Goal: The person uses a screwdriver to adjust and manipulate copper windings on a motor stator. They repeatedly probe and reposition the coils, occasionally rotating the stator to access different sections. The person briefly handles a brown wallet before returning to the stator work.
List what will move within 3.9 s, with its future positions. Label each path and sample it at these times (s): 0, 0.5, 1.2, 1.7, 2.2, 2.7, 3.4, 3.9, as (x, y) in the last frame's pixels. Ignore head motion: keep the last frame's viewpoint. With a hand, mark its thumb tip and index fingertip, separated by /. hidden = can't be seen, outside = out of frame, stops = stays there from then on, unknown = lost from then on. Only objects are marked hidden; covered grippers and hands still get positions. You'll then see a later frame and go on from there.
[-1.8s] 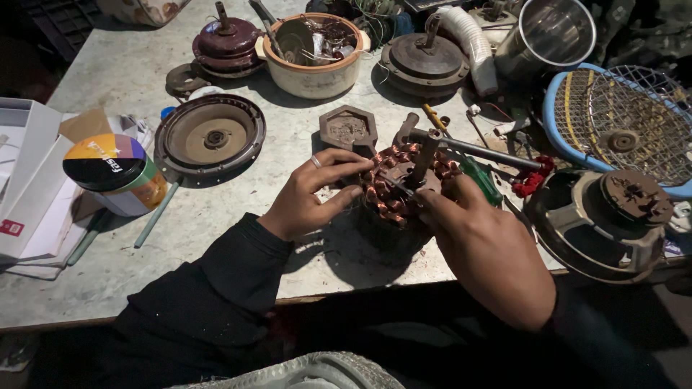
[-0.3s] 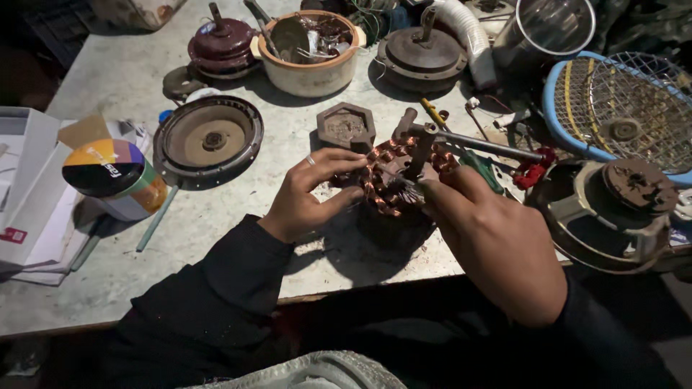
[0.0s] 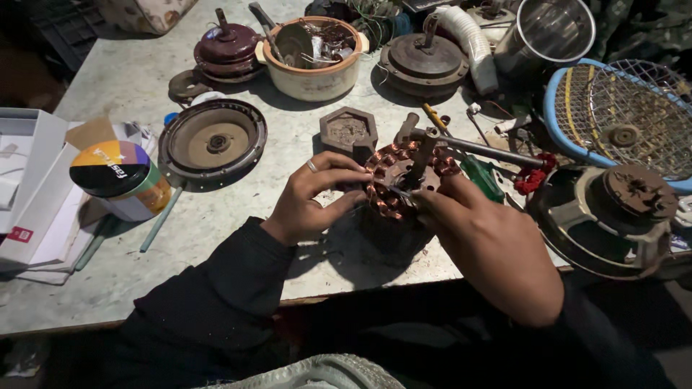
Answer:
green screwdriver with yellow collar: (411, 196) (405, 195) (546, 200) (566, 219) (453, 262) (465, 256) (472, 246) (464, 194)
motor stator with copper windings: (409, 179) (408, 177) (417, 181) (413, 181) (401, 181) (422, 185) (420, 180) (407, 179)
left hand: (361, 200)/(368, 177) (361, 199)/(366, 155) (366, 174)/(375, 160) (375, 170)/(365, 156) (366, 209)/(390, 131) (421, 238)/(394, 149) (383, 224)/(416, 127) (403, 230)/(374, 135)
right hand: (425, 223)/(420, 196) (423, 218)/(419, 187) (554, 221)/(566, 195) (570, 243)/(584, 220) (462, 281)/(465, 255) (463, 271)/(466, 251) (468, 256)/(467, 239) (464, 203)/(461, 191)

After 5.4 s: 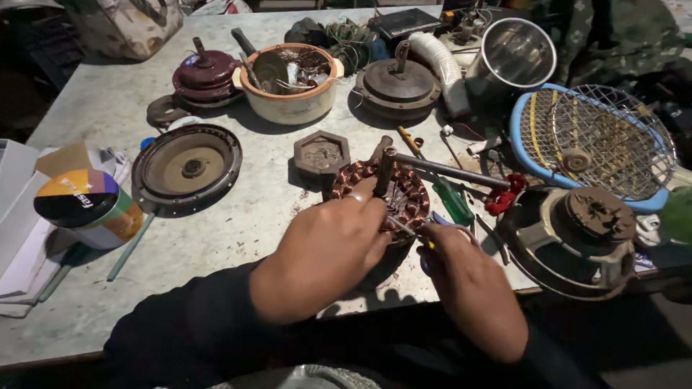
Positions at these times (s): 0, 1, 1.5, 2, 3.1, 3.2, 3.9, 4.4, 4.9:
green screwdriver with yellow collar: (428, 243) (428, 242) (406, 236) (422, 244) (405, 245) (408, 250) (417, 247) (417, 268) (390, 261)
left hand: (383, 238)/(370, 225) (372, 226)/(365, 219) (373, 227)/(364, 219) (374, 228)/(369, 214) (372, 221)/(369, 205) (371, 222)/(369, 206) (377, 225)/(374, 210) (377, 224)/(381, 197) (381, 227)/(386, 195)
right hand: (426, 257)/(425, 223) (475, 286)/(434, 239) (436, 277)/(411, 226) (448, 277)/(430, 236) (437, 274)/(412, 240) (438, 286)/(408, 252) (436, 280)/(418, 241) (426, 299)/(408, 261) (388, 257)/(385, 233)

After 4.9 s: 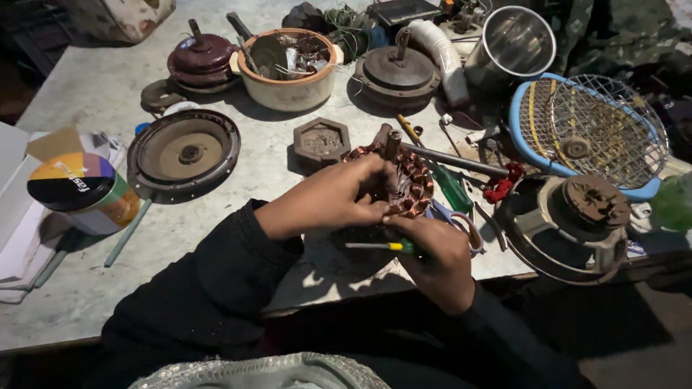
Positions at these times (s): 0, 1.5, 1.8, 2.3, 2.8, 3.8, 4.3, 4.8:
green screwdriver with yellow collar: (396, 246) (449, 267) (448, 264) (438, 259) (442, 254) (424, 227) (419, 221) (414, 227)
left hand: (389, 212)/(394, 181) (359, 226)/(353, 211) (259, 187)/(311, 192) (363, 214)/(367, 200) (365, 213)/(366, 194) (367, 208)/(372, 199) (365, 209)/(373, 201) (352, 212)/(375, 204)
right hand: (394, 242)/(392, 218) (431, 276)/(430, 276) (428, 273)/(427, 271) (434, 276)/(425, 256) (442, 270)/(435, 246) (449, 245)/(432, 217) (452, 238)/(426, 214) (431, 248)/(416, 216)

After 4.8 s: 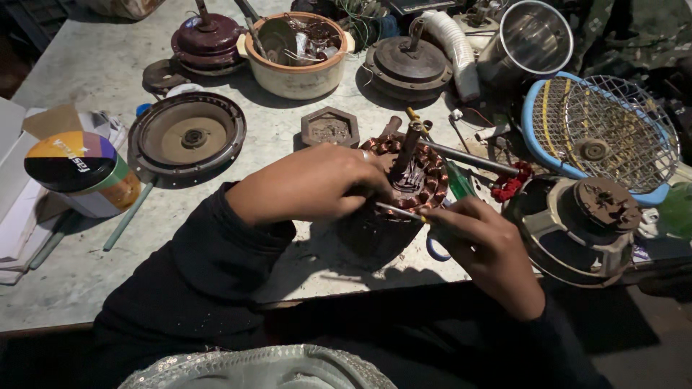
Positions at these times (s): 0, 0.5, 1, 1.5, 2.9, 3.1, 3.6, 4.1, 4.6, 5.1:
green screwdriver with yellow collar: (424, 219) (466, 219) (461, 221) (464, 230) (449, 245) (448, 247) (448, 248) (447, 247) (451, 245) (457, 247)
left hand: (362, 203)/(386, 195) (363, 213)/(375, 200) (373, 208)/(380, 193) (381, 214)/(380, 196) (383, 243)/(371, 214) (395, 240)/(388, 220) (379, 292)/(380, 285) (355, 291)/(399, 282) (309, 369)/(325, 351) (357, 206)/(375, 190)
right hand: (440, 242)/(427, 208) (477, 247)/(472, 210) (472, 248)/(468, 212) (467, 254)/(470, 222) (456, 268)/(454, 238) (454, 270)/(451, 239) (456, 269)/(452, 239) (454, 269)/(450, 241) (457, 265)/(456, 238) (458, 264)/(463, 240)

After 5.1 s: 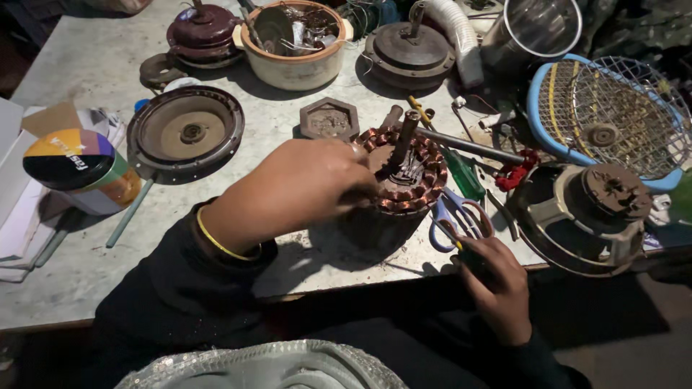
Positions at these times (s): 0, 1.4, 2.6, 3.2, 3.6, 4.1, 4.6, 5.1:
green screwdriver with yellow collar: (458, 245) (427, 259) (459, 234) (444, 243) (444, 248) (463, 233) (513, 224) (520, 218)
left hand: (352, 206)/(370, 189) (326, 202)/(351, 186) (359, 204)/(372, 173) (372, 191)/(375, 177) (378, 191)/(374, 174) (357, 201)/(370, 183) (375, 169)/(378, 129) (386, 154)/(397, 122)
right hand: (460, 263)/(465, 238) (429, 279)/(422, 249) (461, 258)/(467, 229) (449, 268)/(452, 235) (443, 265)/(446, 241) (469, 261)/(474, 226) (510, 247)/(529, 219) (522, 255)/(532, 216)

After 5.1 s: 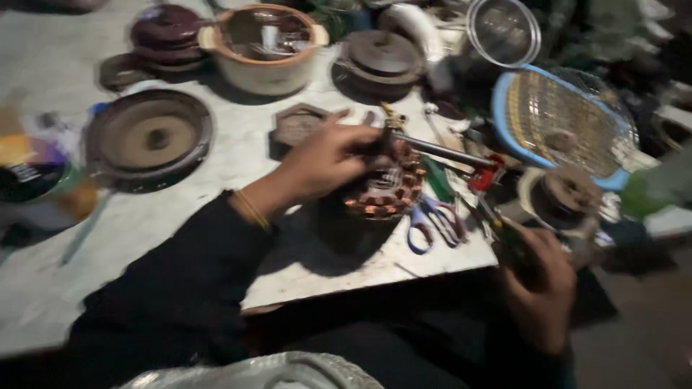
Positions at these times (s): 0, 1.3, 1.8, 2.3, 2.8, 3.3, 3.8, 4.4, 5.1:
green screwdriver with yellow collar: (498, 225) (429, 187) stops
motor stator with copper windings: (381, 179) (377, 162) stops
brown leather wallet: hidden hidden hidden (651, 55) (649, 61) outside (637, 140) (442, 295) (356, 314)
left hand: (370, 163)/(380, 132) (334, 192)/(318, 167) (352, 219)/(332, 197) (354, 230)/(333, 205) (351, 234)/(331, 208) (356, 237)/(336, 210) (388, 246)/(368, 217) (386, 320)/(388, 271) (317, 313)/(277, 255)
right hand: (500, 260)/(509, 222) outside (662, 86)/(679, 63) (649, 79)/(648, 56) (652, 94)/(645, 74) outside outside (500, 272)/(431, 234) (417, 324)/(356, 279)

